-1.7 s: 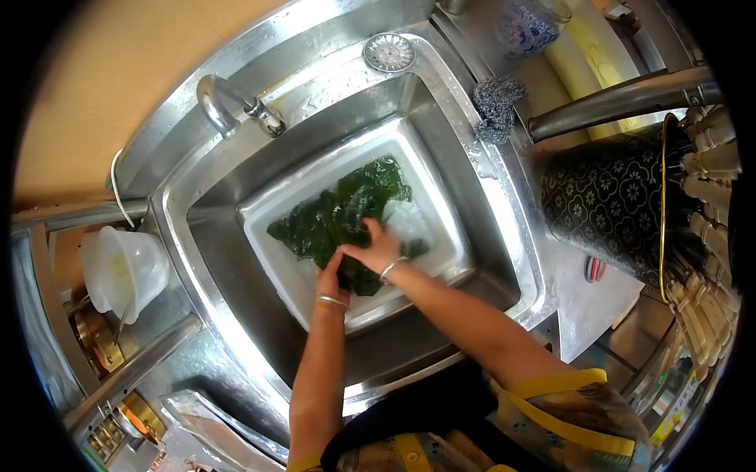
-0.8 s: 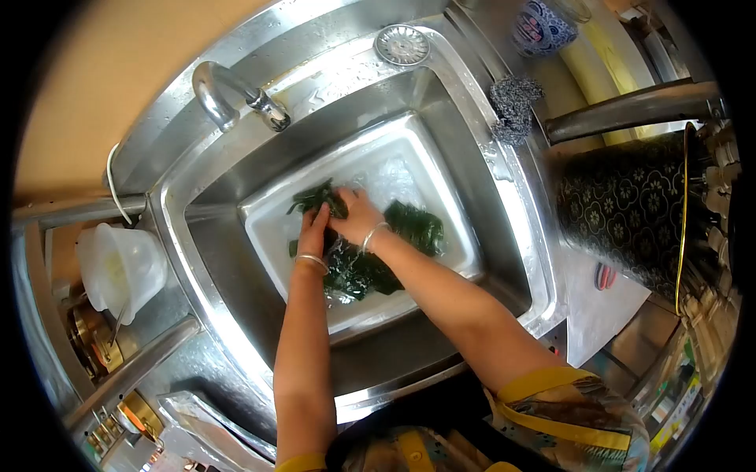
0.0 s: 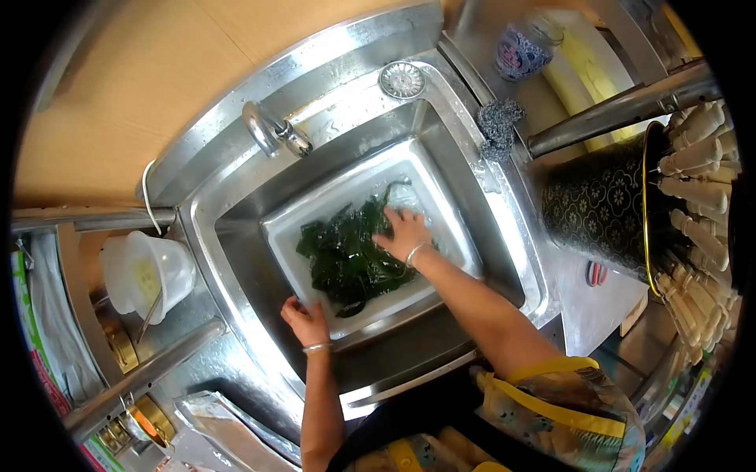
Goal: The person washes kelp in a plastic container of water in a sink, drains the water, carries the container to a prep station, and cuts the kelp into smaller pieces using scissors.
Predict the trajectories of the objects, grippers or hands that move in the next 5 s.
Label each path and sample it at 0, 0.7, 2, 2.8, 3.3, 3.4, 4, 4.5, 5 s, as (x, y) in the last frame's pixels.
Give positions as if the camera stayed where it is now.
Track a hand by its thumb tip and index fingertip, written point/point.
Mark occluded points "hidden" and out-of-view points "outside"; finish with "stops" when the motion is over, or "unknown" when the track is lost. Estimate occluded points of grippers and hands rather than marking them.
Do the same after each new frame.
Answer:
white plastic container: (366, 241) (371, 247) (385, 250) (380, 272) (336, 335) (327, 347) (302, 389) (284, 404) (290, 389)
pile of green kelp: (352, 254) (350, 266) (362, 259) (341, 277) (309, 316) (301, 320) (282, 343) (289, 390) (302, 375)
short kelp piece: hidden hidden hidden hidden (340, 238) (344, 236) (372, 216) (372, 216) (362, 228)
left hand: (317, 301)/(297, 296) (327, 316)/(325, 311) (362, 327)/(357, 315) (355, 354)/(343, 327) (311, 421)/(290, 397) (305, 433)/(283, 412) (290, 471)/(262, 459) outside outside/(292, 469)
right hand: (377, 239)/(388, 207) (372, 249)/(386, 221) (395, 240)/(401, 216) (370, 260)/(368, 241) (330, 301)/(327, 282) (322, 305)/(319, 285) (301, 322)/(300, 302) (303, 376)/(288, 355) (315, 297)/(297, 279)

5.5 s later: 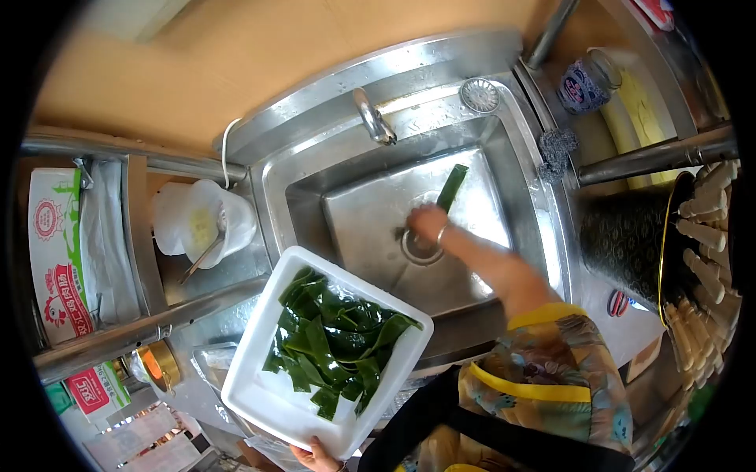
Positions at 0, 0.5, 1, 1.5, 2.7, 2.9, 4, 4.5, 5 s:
white plastic container: (325, 350) (323, 351) (321, 348) (326, 341) (336, 399) (344, 406) (355, 417) (415, 404) hidden
pile of green kelp: (333, 340) (333, 340) (334, 333) (340, 331) (318, 350) (319, 354) (342, 362) (429, 387) hidden
long kelp strip: (451, 188) (442, 194) (441, 213) hidden hidden hidden hidden hidden hidden
short kelp piece: (405, 230) (434, 203) (440, 202) hidden hidden hidden hidden hidden hidden
left hand: (316, 435)/(295, 433) (313, 436)/(300, 434) (319, 438)/(300, 420) (327, 431)/(308, 403) (374, 468)/(312, 456) outside/(321, 468) outside/(326, 466) (370, 469)/(371, 454) unknown
right hand: (418, 225)/(414, 220) (448, 195)/(450, 185) (434, 205)/(436, 201) (419, 368)/(434, 344) (335, 346)/(342, 311) (337, 352)/(341, 315) (362, 381)/(367, 347) (508, 415)/(535, 381) unknown

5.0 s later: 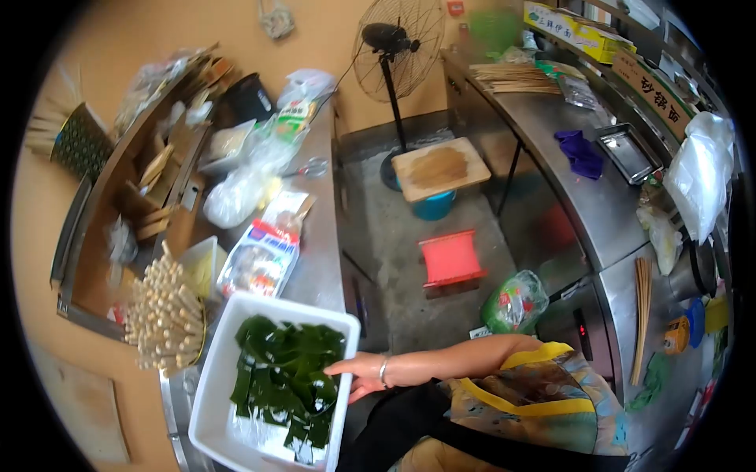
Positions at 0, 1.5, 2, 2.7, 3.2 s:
red folding stool: (451, 260) (451, 260) (448, 260) (422, 204) hidden

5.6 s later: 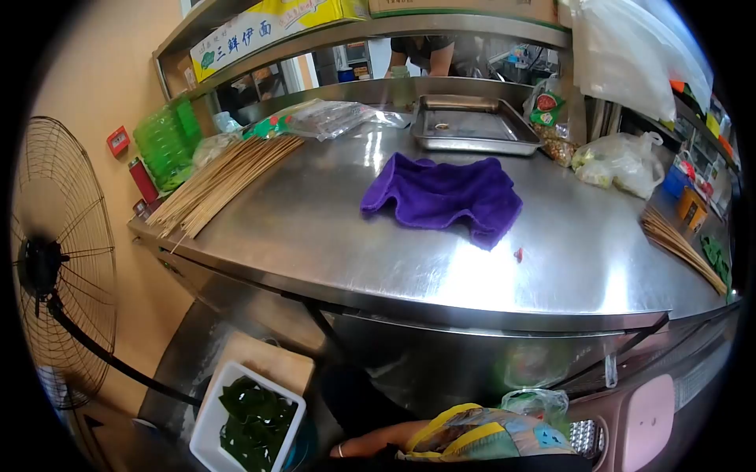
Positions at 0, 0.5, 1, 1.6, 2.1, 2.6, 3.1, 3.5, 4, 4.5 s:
white plastic container: (248, 427) (248, 427) (248, 427) (245, 430) (247, 428) (254, 465) (240, 445) (243, 439) (245, 444) (240, 445)
pile of green kelp: (254, 422) (254, 422) (254, 422) (255, 426) (257, 426) (261, 460) (252, 445) (255, 440) (258, 442) (251, 443)
silver scissors: hidden outside (267, 460) (279, 384) (283, 382) (295, 440) outside (321, 439) (312, 411) (314, 434)
wooden cutting board: (266, 368) (266, 368) (266, 368) (266, 368) (266, 368) (266, 368) (266, 368) (283, 413) (273, 426) (273, 422)

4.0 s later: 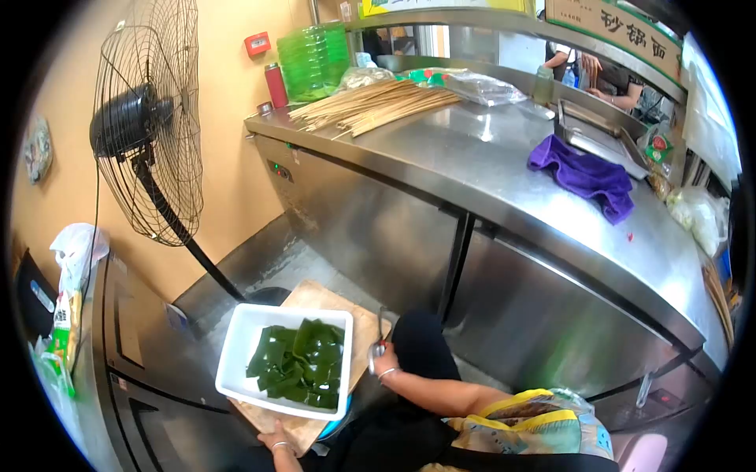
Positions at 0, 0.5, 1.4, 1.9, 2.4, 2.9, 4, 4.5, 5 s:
white plastic container: (286, 360) (283, 358) (294, 349) (307, 338) (303, 354) (300, 368) stops
pile of green kelp: (299, 362) (294, 361) (305, 353) (318, 343) (313, 360) (311, 375) (284, 354) (280, 357) (287, 366)
silver scissors: (378, 345) (368, 369) (372, 370) (390, 376) (402, 379) (410, 340) (376, 349) stops
wooden cutting board: (313, 354) (317, 349) (324, 343) (332, 339) (341, 323) stops
left hand: (278, 421)/(262, 432) (271, 418)/(264, 427) (279, 409)/(266, 419) (265, 403)/(265, 397) (292, 402)/(278, 392) (284, 421)/(257, 407) (292, 358)/(293, 347) (298, 379)/(303, 371) (316, 423)/(325, 406)
right hand: (367, 351)/(380, 344) (352, 356)/(355, 360) (357, 359)/(357, 363) (371, 378)/(374, 377) (396, 386)/(393, 381) (402, 349)/(396, 345) (367, 360)/(367, 349) stops

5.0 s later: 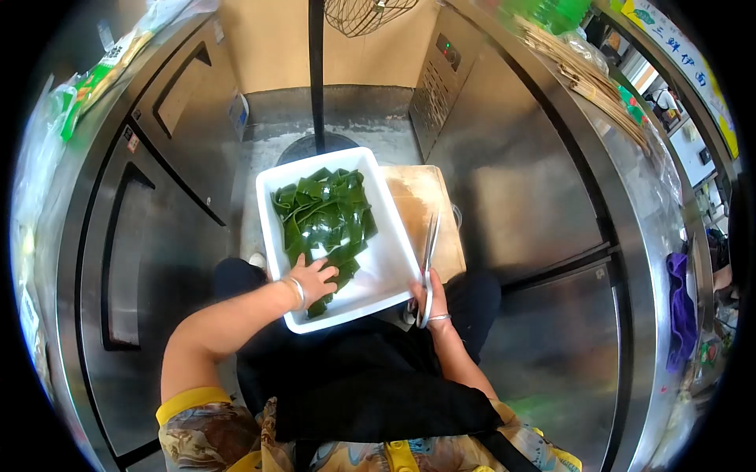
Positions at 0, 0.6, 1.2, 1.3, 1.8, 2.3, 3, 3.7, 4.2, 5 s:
pile of green kelp: (323, 224) (329, 218) (323, 212) (323, 210) (325, 212) (321, 220) (322, 215) stops
silver scissors: (426, 278) (427, 279) (428, 280) (428, 280) (426, 280) (425, 279) (423, 281) (422, 279) (436, 283) (380, 308)
flat kelp strip: hidden hidden hidden hidden hidden (376, 248) (376, 248) (376, 261) (342, 242) (354, 255)
left hand: (308, 301)/(330, 290) (311, 214)/(318, 202) (343, 260)/(356, 253) (347, 251)/(354, 248) (342, 189)/(350, 169) (336, 284)/(333, 255) (310, 213)/(309, 204) (374, 261)/(378, 257) (344, 247)/(348, 240) (344, 268)/(347, 268)
right hand: (410, 279)/(415, 273) (409, 281)/(416, 272) (409, 280)/(413, 275) (409, 279)/(411, 274) (409, 280)/(410, 273) (410, 279)/(406, 273) (409, 279)/(404, 274) (410, 279)/(404, 276) (421, 278)/(426, 275) (368, 333)/(385, 314)

